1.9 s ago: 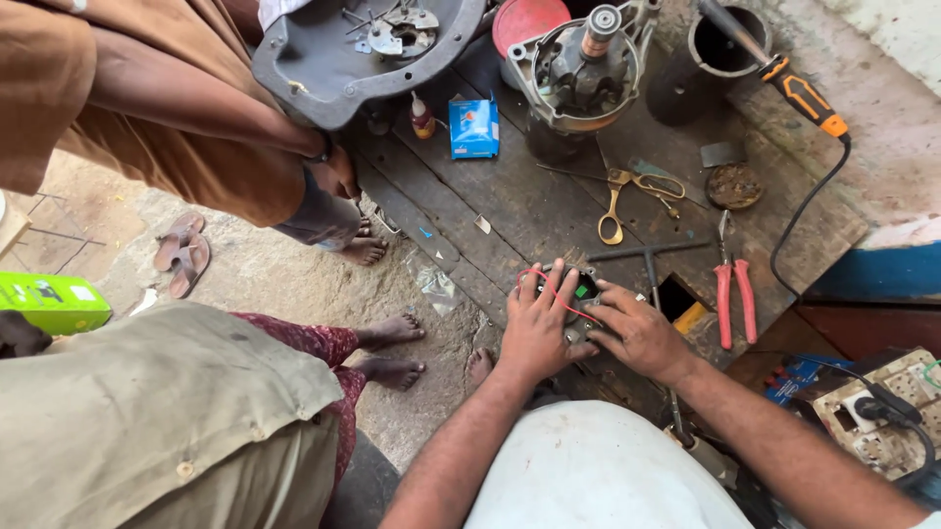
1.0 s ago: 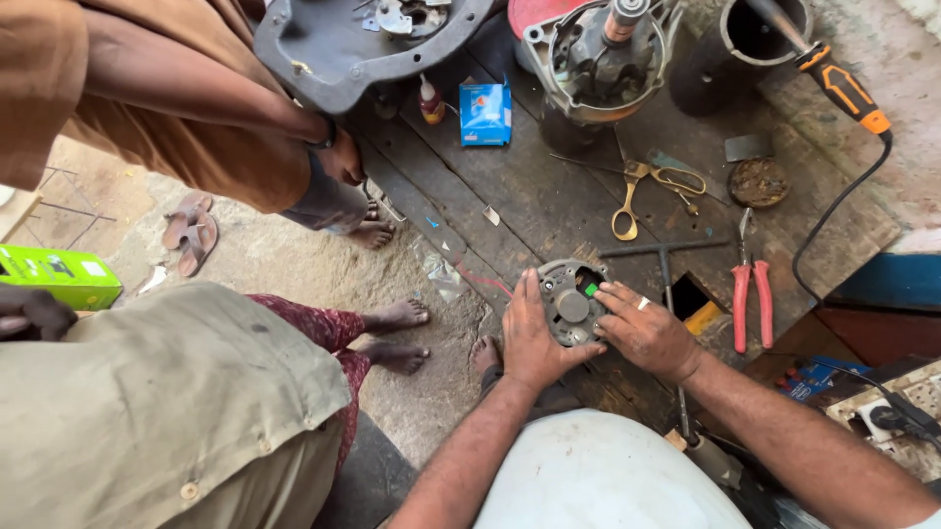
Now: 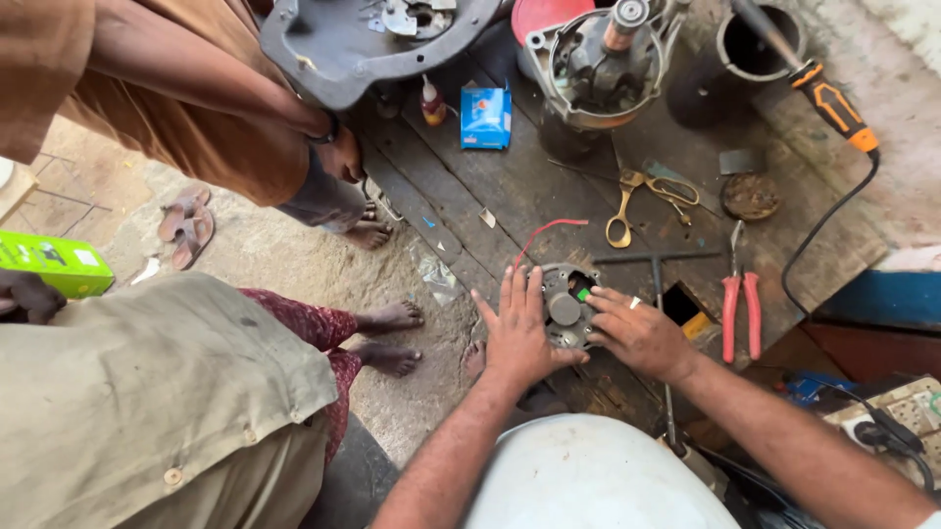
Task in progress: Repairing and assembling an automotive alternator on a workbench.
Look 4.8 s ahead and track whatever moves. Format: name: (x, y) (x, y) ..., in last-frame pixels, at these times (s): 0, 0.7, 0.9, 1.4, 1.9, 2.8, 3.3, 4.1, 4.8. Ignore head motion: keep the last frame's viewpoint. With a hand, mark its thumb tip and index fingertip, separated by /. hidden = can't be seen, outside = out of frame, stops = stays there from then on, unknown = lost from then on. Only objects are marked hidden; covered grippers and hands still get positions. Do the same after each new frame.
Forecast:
grey metal alternator rear housing: (565, 306) (560, 311) (564, 310) (571, 311) (558, 298) (605, 380) (609, 411) (597, 349) (571, 302)
left hand: (584, 361)/(532, 268) (557, 350)/(522, 302) (570, 352)/(517, 300) (571, 342)/(520, 301) (545, 324)/(544, 308) (570, 435)/(474, 306) (602, 509)/(593, 324) (613, 429)/(564, 266) (584, 357)/(549, 248)
right hand: (591, 338)/(595, 320) (578, 360)/(573, 339) (581, 353)/(576, 341) (637, 315)/(654, 289) (601, 311)/(615, 287) (702, 403)/(646, 353) (685, 446)/(633, 340) (673, 348)/(622, 313) (628, 292)/(576, 285)

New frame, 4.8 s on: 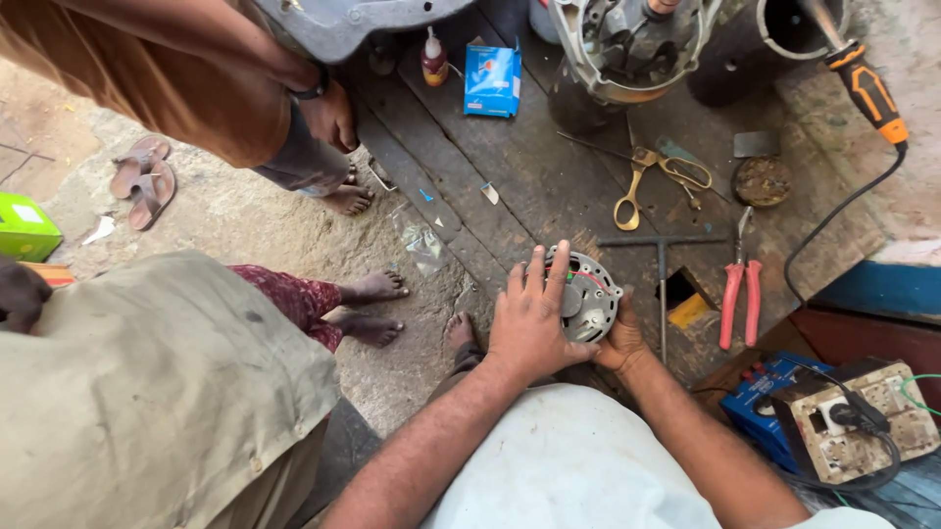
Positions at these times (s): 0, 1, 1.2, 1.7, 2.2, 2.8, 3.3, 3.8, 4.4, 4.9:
grey metal alternator rear housing: (579, 298) (573, 306) (571, 309) (571, 309) (570, 309) (580, 314) (596, 315) (593, 313) (602, 309) (623, 282)
left hand: (588, 355)/(562, 241) (558, 282)/(537, 253) (511, 256)/(511, 252) (522, 378)/(527, 381) (539, 356)/(504, 292) (583, 370)/(546, 280) (594, 361)/(588, 284) (592, 372)/(579, 281) (596, 375)/(548, 280) (625, 349)/(564, 251)
right hand: (631, 288)/(574, 275) (630, 294)/(616, 287) (635, 298)/(626, 282) (619, 334)/(622, 315) (574, 352)/(565, 336) (595, 342)/(590, 328) (645, 343)/(644, 319) (644, 340)/(646, 310) (650, 321)/(648, 283) (679, 276)/(660, 257)

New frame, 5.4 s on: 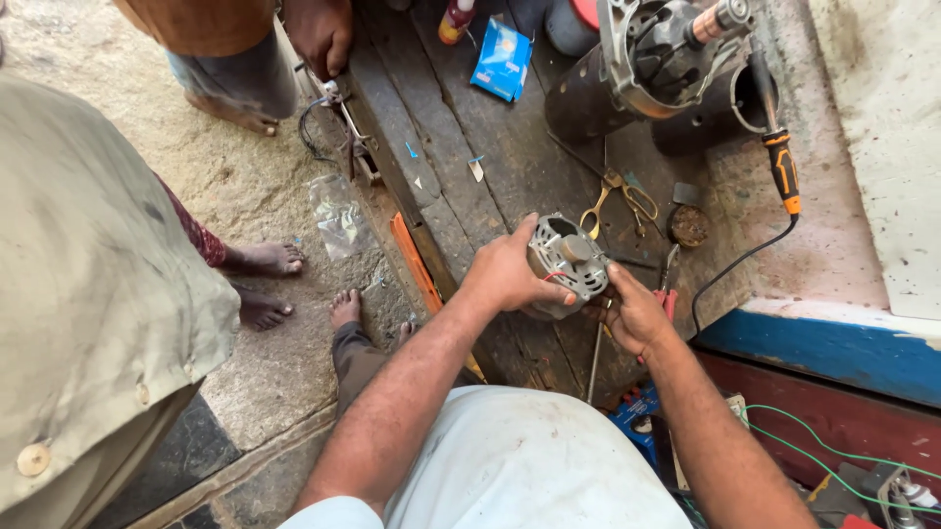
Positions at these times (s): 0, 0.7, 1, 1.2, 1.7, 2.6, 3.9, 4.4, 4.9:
grey metal alternator rear housing: (565, 264) (550, 278) (550, 281) (551, 280) (539, 257) (502, 207) (494, 206) stops
left hand: (568, 302)/(529, 213) (538, 333)/(523, 233) (538, 337)/(523, 235) (539, 336)/(524, 231) (546, 287)/(522, 213) (453, 173)/(478, 208) (443, 174)/(481, 216) (434, 181)/(480, 231) (431, 182)/(478, 232)
right hand: (614, 266)/(591, 263) (591, 288)/(583, 269) (593, 293)/(583, 272) (597, 294)/(585, 274) (607, 259)/(583, 246) (545, 191)/(544, 170) (537, 192)/(547, 164) (542, 196)/(537, 165) (539, 196)/(536, 166)

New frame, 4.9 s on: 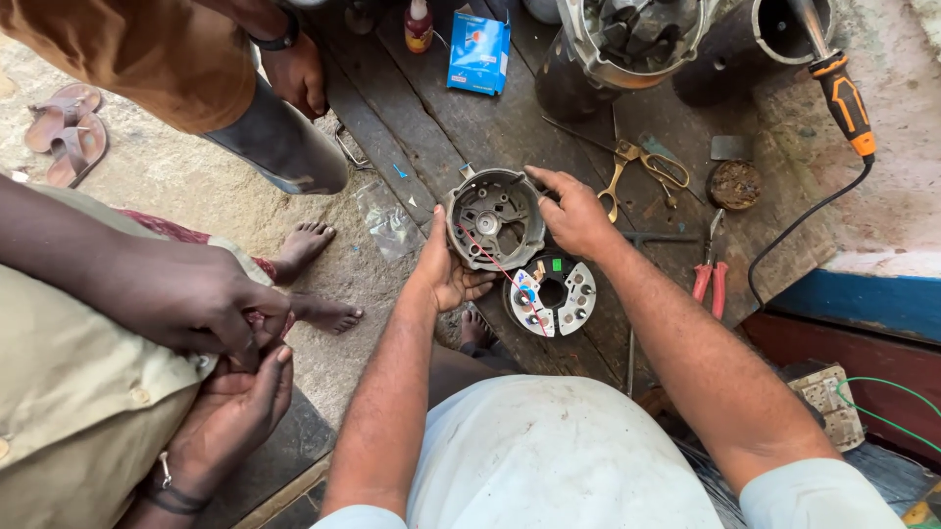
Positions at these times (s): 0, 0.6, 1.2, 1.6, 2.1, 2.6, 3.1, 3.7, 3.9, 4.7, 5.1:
grey metal alternator rear housing: (496, 219) (498, 220) (512, 225) (512, 230) (509, 231) (511, 227) (509, 223) (498, 220) stops
left hand: (432, 208)/(492, 244) (436, 203)/(487, 235) (473, 215)/(484, 219) (489, 225)/(485, 219) (488, 224)/(486, 222) (484, 222)/(483, 218) (480, 219)/(477, 216) (464, 217)/(463, 211) (465, 217)/(467, 212) (469, 253)/(420, 222) (564, 349)/(510, 264)
right hand: (540, 199)/(530, 168) (545, 200)/(534, 172) (573, 222)/(561, 204) (577, 225)/(559, 219) (563, 322)/(584, 311) (562, 313)/(583, 307) (564, 309)/(581, 303) (561, 310)/(579, 303) (562, 311)/(578, 302) (558, 292)/(592, 304) (564, 297)/(592, 302)

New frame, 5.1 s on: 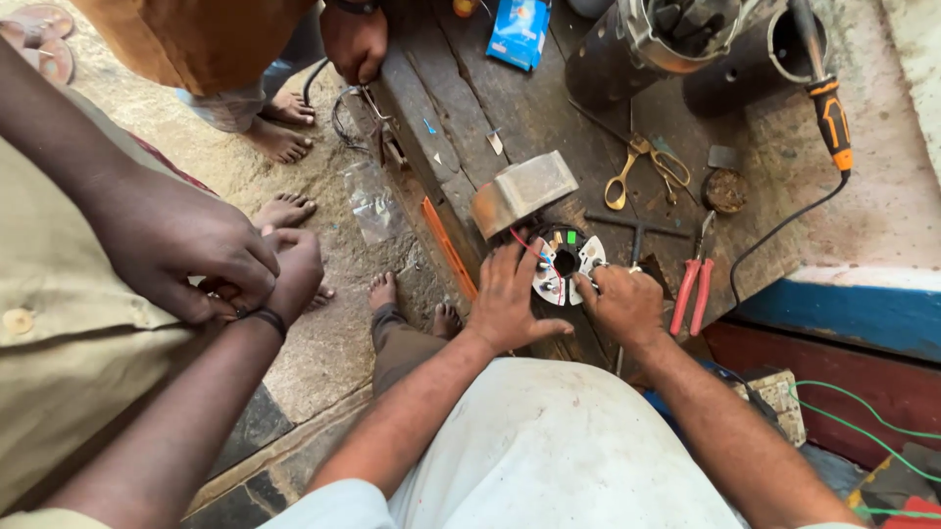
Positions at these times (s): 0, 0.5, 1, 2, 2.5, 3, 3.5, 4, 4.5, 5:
grey metal alternator rear housing: (523, 195) (523, 195) (523, 195) (523, 195) (529, 200) (499, 196) (497, 210) (503, 219) stops
alternator stator with white rectifier and red wire: (565, 262) (564, 267) (564, 268) (566, 287) stops
left hand: (573, 328)/(535, 238) (570, 311)/(536, 232) (569, 314)/(537, 231) (521, 308)/(486, 265) (508, 224)/(494, 172) (464, 215)/(465, 206) (465, 226)/(469, 217) (472, 235)/(464, 220) (472, 234)/(463, 220) (475, 233)/(472, 219)
right hand: (575, 280)/(601, 289) (575, 286)/(596, 290) (573, 288)/(595, 295) (589, 339)/(599, 341) (589, 350)/(591, 350) (590, 346)/(594, 344) (573, 346)/(582, 345) (563, 354)/(584, 358) (565, 356)/(579, 358) (557, 355)/(576, 360)

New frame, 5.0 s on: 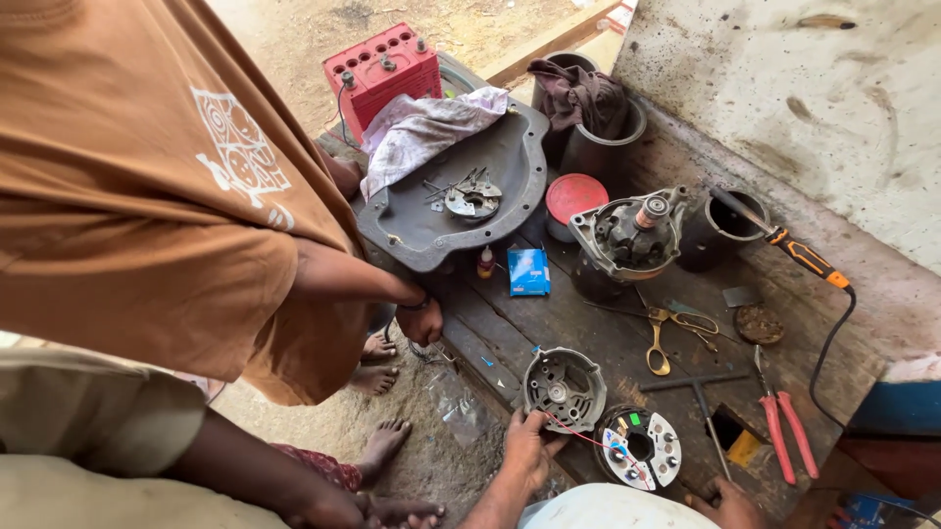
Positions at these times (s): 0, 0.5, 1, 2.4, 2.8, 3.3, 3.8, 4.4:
right hand: (685, 499)/(709, 497) (680, 497)/(705, 499) (679, 494)/(702, 493) (667, 475)/(669, 460) (666, 471)/(671, 452) (662, 466)/(675, 459) (673, 468)/(674, 455) (674, 462)/(667, 443)

